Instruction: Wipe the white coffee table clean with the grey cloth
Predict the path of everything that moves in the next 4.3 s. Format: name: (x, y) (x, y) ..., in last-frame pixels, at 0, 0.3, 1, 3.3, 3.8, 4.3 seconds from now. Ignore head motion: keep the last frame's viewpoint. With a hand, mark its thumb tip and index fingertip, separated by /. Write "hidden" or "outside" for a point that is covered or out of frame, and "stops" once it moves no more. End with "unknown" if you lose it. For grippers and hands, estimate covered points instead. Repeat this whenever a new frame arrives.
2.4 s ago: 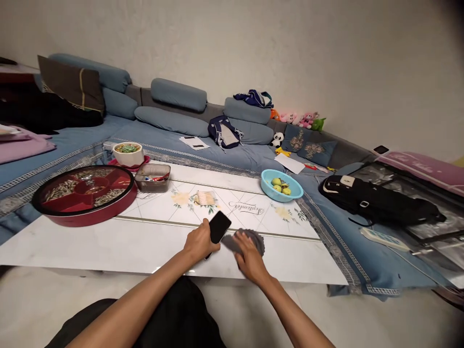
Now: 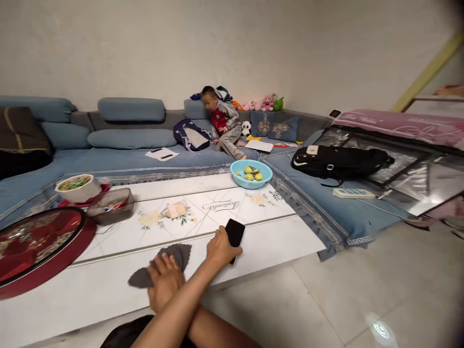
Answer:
grey cloth: (161, 266) (181, 268) (212, 233) (120, 283) (184, 257) (144, 264)
black smartphone: (233, 238) (252, 228) stops
left hand: (237, 249)/(227, 235) (259, 236)/(248, 225) (255, 301)/(244, 274) unknown
right hand: (150, 290)/(148, 265) (174, 294)/(170, 266) (204, 245)/(200, 232) (117, 305)/(103, 292) (175, 273)/(167, 259) (135, 287)/(130, 270)

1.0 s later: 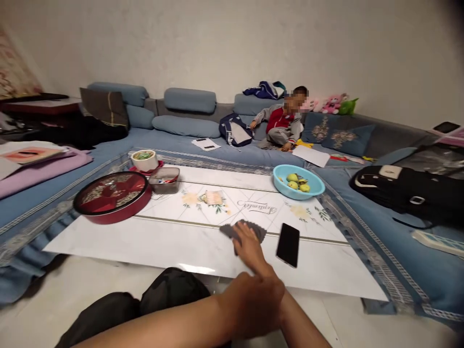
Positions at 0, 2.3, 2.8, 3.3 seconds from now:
grey cloth: (244, 231) (163, 245) (215, 243) (182, 237)
right hand: (234, 239)/(232, 226) (159, 261)/(151, 247) (206, 255)/(200, 240) (173, 253)/(171, 238)

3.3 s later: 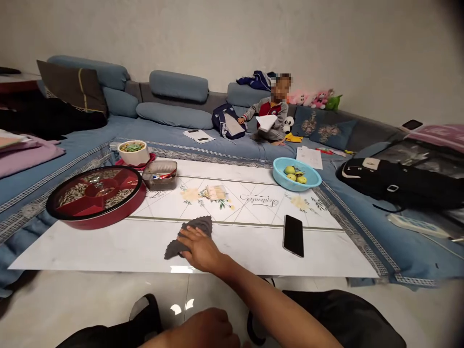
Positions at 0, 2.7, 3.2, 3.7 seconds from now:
grey cloth: (188, 237) (167, 219) (154, 221) (146, 231)
left hand: outside (184, 212)/(178, 202) (166, 222)/(159, 215) (160, 232)/(152, 224)

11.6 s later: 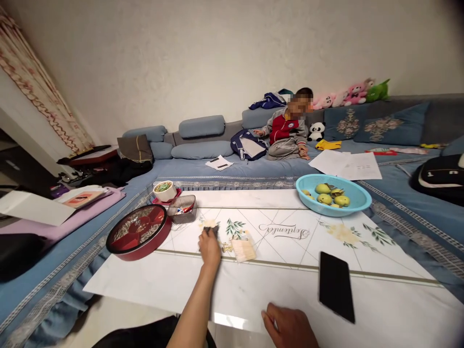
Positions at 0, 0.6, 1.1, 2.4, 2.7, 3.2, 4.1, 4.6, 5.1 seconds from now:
grey cloth: (210, 232) (209, 243) (191, 242) hidden (216, 244) (212, 220) (246, 229) (273, 250) (298, 244)
clear plastic bag of toothpicks: (243, 248) (243, 248) (243, 248) (244, 248) (272, 292) (272, 298) (279, 314) (277, 316) (276, 320)
left hand: (212, 241)/(213, 231) (203, 253)/(206, 240) (193, 248)/(191, 239) unknown
right hand: (267, 312)/(274, 325) (266, 313)/(275, 329) (265, 295)/(271, 309) (253, 246)/(255, 248) (281, 285)/(289, 290) (289, 304)/(294, 304) (301, 325)/(303, 323) (299, 327)/(302, 324) (299, 320)/(297, 319)

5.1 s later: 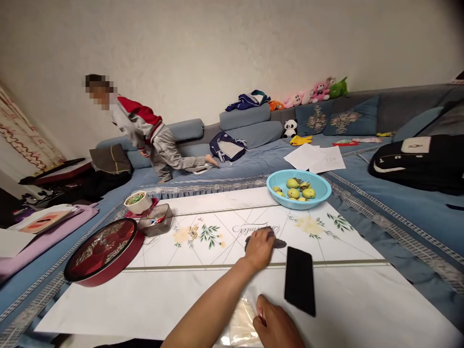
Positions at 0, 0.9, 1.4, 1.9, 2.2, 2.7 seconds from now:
grey cloth: (267, 241) (202, 223) (199, 234) (197, 233) (178, 245) hidden
clear plastic bag of toothpicks: (244, 324) (241, 318) (239, 315) stops
left hand: (269, 243)/(273, 234) (199, 224)/(205, 221) (202, 233)/(204, 227) (199, 231)/(200, 227) (185, 245)/(185, 244) unknown

